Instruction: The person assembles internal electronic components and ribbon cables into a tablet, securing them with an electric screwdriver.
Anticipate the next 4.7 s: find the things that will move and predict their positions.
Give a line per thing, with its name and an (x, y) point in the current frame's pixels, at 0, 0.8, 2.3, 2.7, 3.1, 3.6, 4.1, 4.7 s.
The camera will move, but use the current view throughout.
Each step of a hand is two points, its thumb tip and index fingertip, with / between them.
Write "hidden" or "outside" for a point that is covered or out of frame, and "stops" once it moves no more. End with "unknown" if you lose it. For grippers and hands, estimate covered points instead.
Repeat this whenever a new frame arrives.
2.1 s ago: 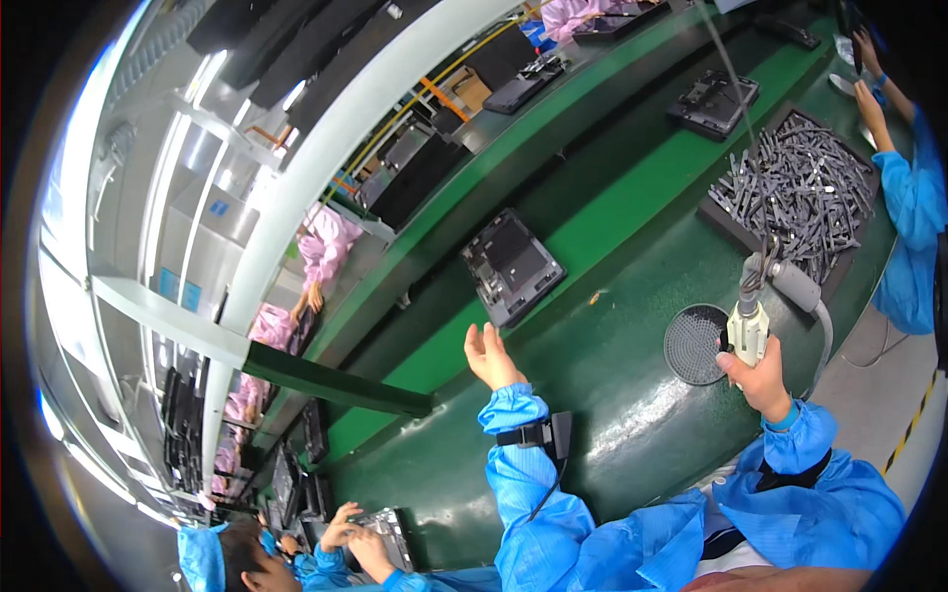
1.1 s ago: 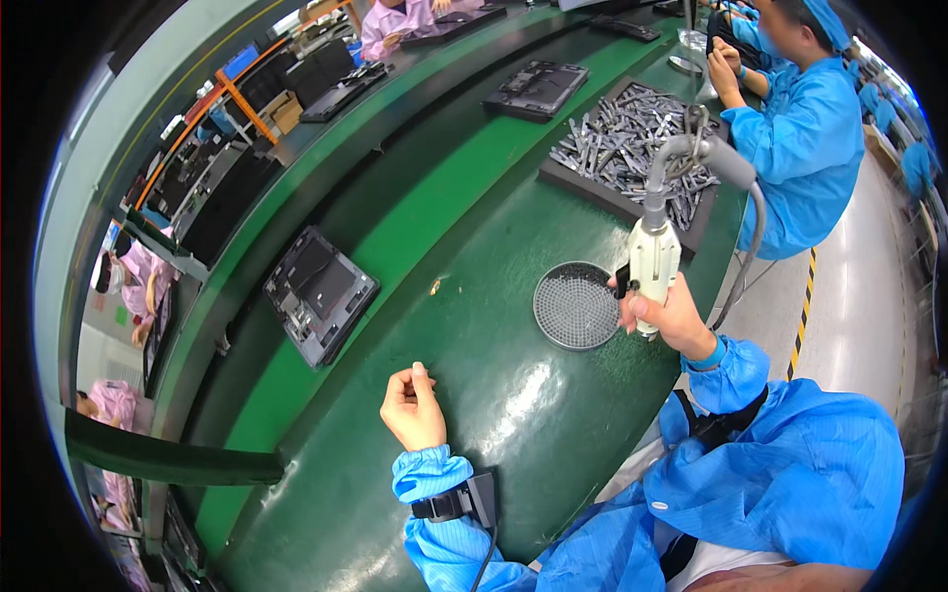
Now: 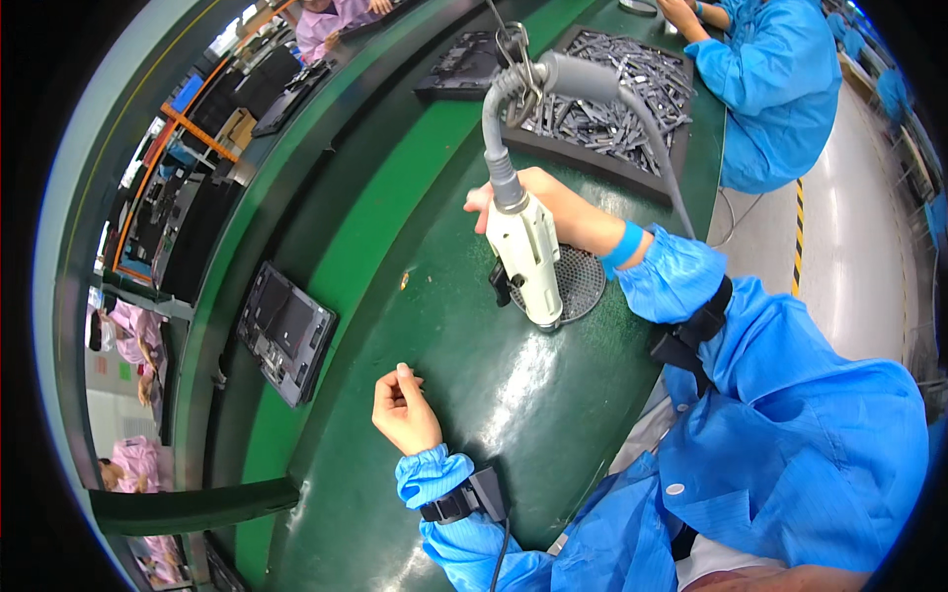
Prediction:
cream electric screwdriver: (524, 255) (524, 255) (524, 255) (524, 255) (524, 255) (527, 257) (497, 433) (479, 425)
left hand: (400, 365)/(412, 374) (405, 358)/(415, 370) (400, 360)/(406, 370) (398, 360)/(406, 373) (404, 355)/(409, 367) (414, 352)/(421, 366) (419, 347)/(427, 360) (412, 356)/(405, 356)
right hand: (485, 192)/(473, 206) (511, 192)/(504, 195) (540, 234)/(532, 224) (540, 235)/(530, 225) (528, 216)/(523, 212) (533, 177)/(471, 267) (534, 487)/(520, 465) (512, 474)/(502, 461)

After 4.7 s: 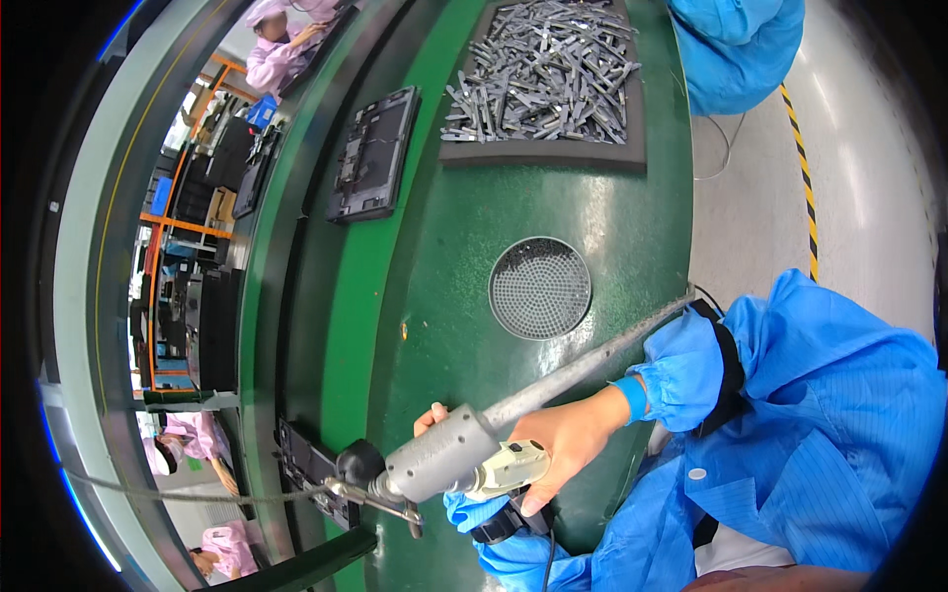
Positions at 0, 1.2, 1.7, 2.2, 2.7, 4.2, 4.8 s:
cream electric screwdriver: (501, 469) (491, 413) (471, 379) (475, 351) (467, 334) (487, 339) (475, 326)
left hand: (435, 408)/(431, 405) (451, 406)/(441, 397) (440, 398)/(444, 402) (437, 390)/(439, 394) (434, 399)/(443, 406) (452, 406)/(457, 412) (435, 407)/(443, 413)
right hand: (533, 513)/(528, 497) (506, 447)/(499, 418) (487, 417)/(472, 381) (539, 400)/(522, 363) (534, 385)/(505, 334) (570, 383)/(550, 346) outside

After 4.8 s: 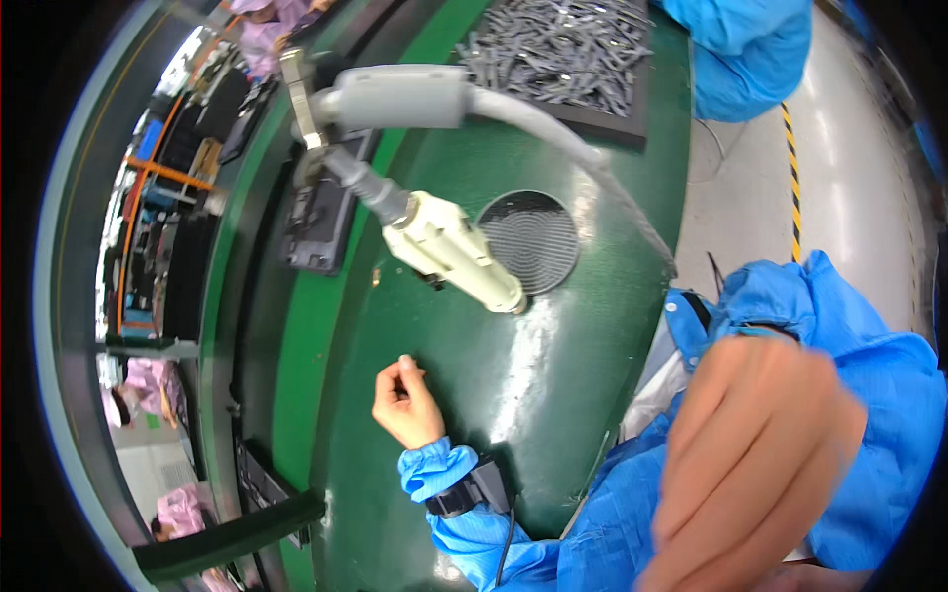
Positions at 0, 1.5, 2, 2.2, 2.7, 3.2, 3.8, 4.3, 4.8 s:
open gray tablet chassis: (326, 207) (326, 207) (326, 207) (326, 207) (326, 207) (304, 263) (302, 272) (373, 390) (443, 409)
left hand: (405, 357)/(413, 365) (364, 341)/(376, 347) (340, 271)/(341, 284) (342, 275)/(337, 293) (326, 300)/(329, 309) (306, 322)/(315, 350) (290, 325)/(303, 340) (449, 421)/(463, 408) (424, 447)/(421, 451)
right hand: (706, 571)/outside (551, 384)/(542, 374) (440, 432)/(465, 433) (460, 471)/(484, 467) (471, 465)/(511, 453) (623, 363)/(631, 342) (611, 294)/(601, 263) (571, 377)/(540, 342) (551, 380)/(517, 350)

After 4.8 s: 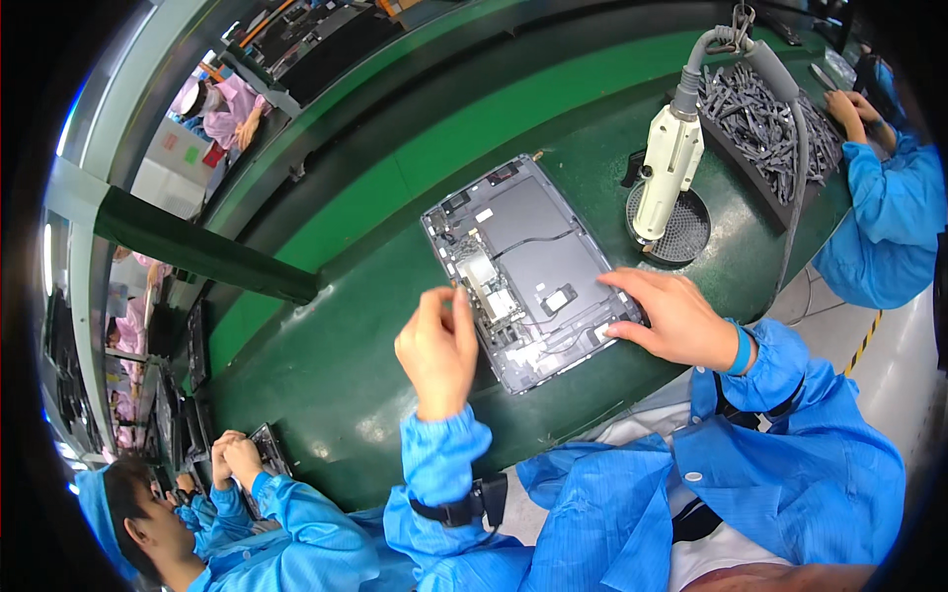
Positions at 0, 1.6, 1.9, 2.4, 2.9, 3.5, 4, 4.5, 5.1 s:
cream electric screwdriver: (667, 170) (667, 170) (667, 170) (667, 170) (654, 162) (710, 163) (718, 161) (738, 174) (612, 251)
small black wired component: (558, 299) (561, 316) (550, 363) (552, 361) hidden hidden hidden hidden hidden
left hand: (465, 301)/(458, 303) (535, 352)/(526, 335) (514, 332)/(505, 324) (516, 326)/(509, 319) (540, 371)/(548, 350) (555, 359)/(556, 342) (556, 367)/(558, 346) stops
right hand: (611, 326)/(606, 283) (570, 321)/(567, 308) (567, 354)/(561, 347) (568, 358)/(564, 349) (623, 188)/(628, 153) (665, 162)/(664, 171) (674, 159)/(663, 159) (747, 159)/(691, 151) (626, 277)/(575, 257)

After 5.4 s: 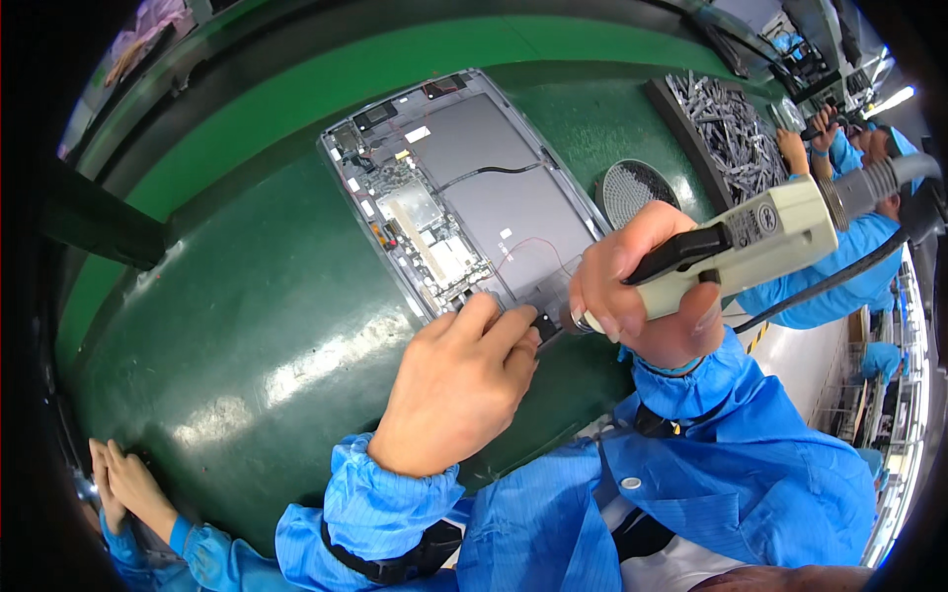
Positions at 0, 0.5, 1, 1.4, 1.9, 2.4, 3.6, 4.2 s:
cream electric screwdriver: (723, 255) (767, 215) (756, 180) (753, 175) (777, 192) (700, 285) (742, 240) (604, 309)
left hand: (514, 370)/(529, 341) (520, 367)/(541, 340) (487, 351)/(497, 334) (465, 334)/(473, 319) (469, 320)/(467, 300) (492, 334)/(489, 292) (464, 322)/(454, 275) (418, 337)/(383, 351)
right hand: (675, 302)/(620, 252) (749, 238)/(622, 169) (730, 169)/(686, 151) (720, 160)/(683, 150) (779, 181)/(726, 154) (694, 338)/(574, 267) (708, 253)/(691, 223) (634, 353)/(623, 329)

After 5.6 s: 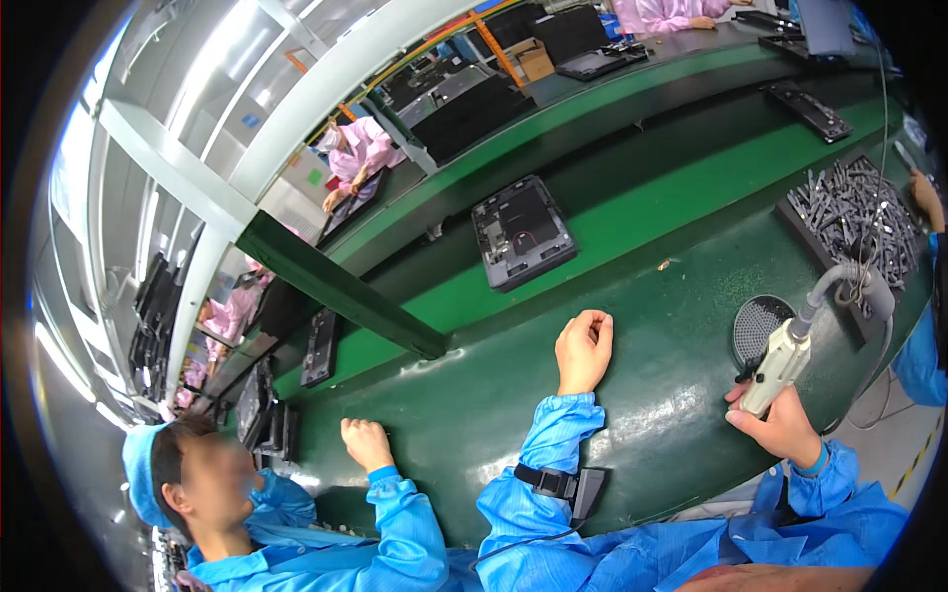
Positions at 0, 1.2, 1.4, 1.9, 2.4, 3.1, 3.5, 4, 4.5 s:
cream electric screwdriver: (776, 367) (738, 327) (735, 330) (750, 325) (755, 327) (777, 317) (785, 308) (785, 313) (791, 306)
left hand: (606, 317)/(603, 319) (614, 324)/(610, 328) (613, 327)/(610, 331) (615, 324)/(610, 328) (619, 326)/(615, 328) (410, 419)/(410, 424) (359, 426)/(361, 433) stops
right hand: (735, 413)/(740, 394) (709, 376)/(723, 362) (710, 380)/(719, 357) (713, 372)/(721, 351) (716, 376)/(724, 347) (714, 380)/(721, 351) (720, 372)/(727, 339) (719, 376)/(724, 345) (723, 371)/(729, 339)

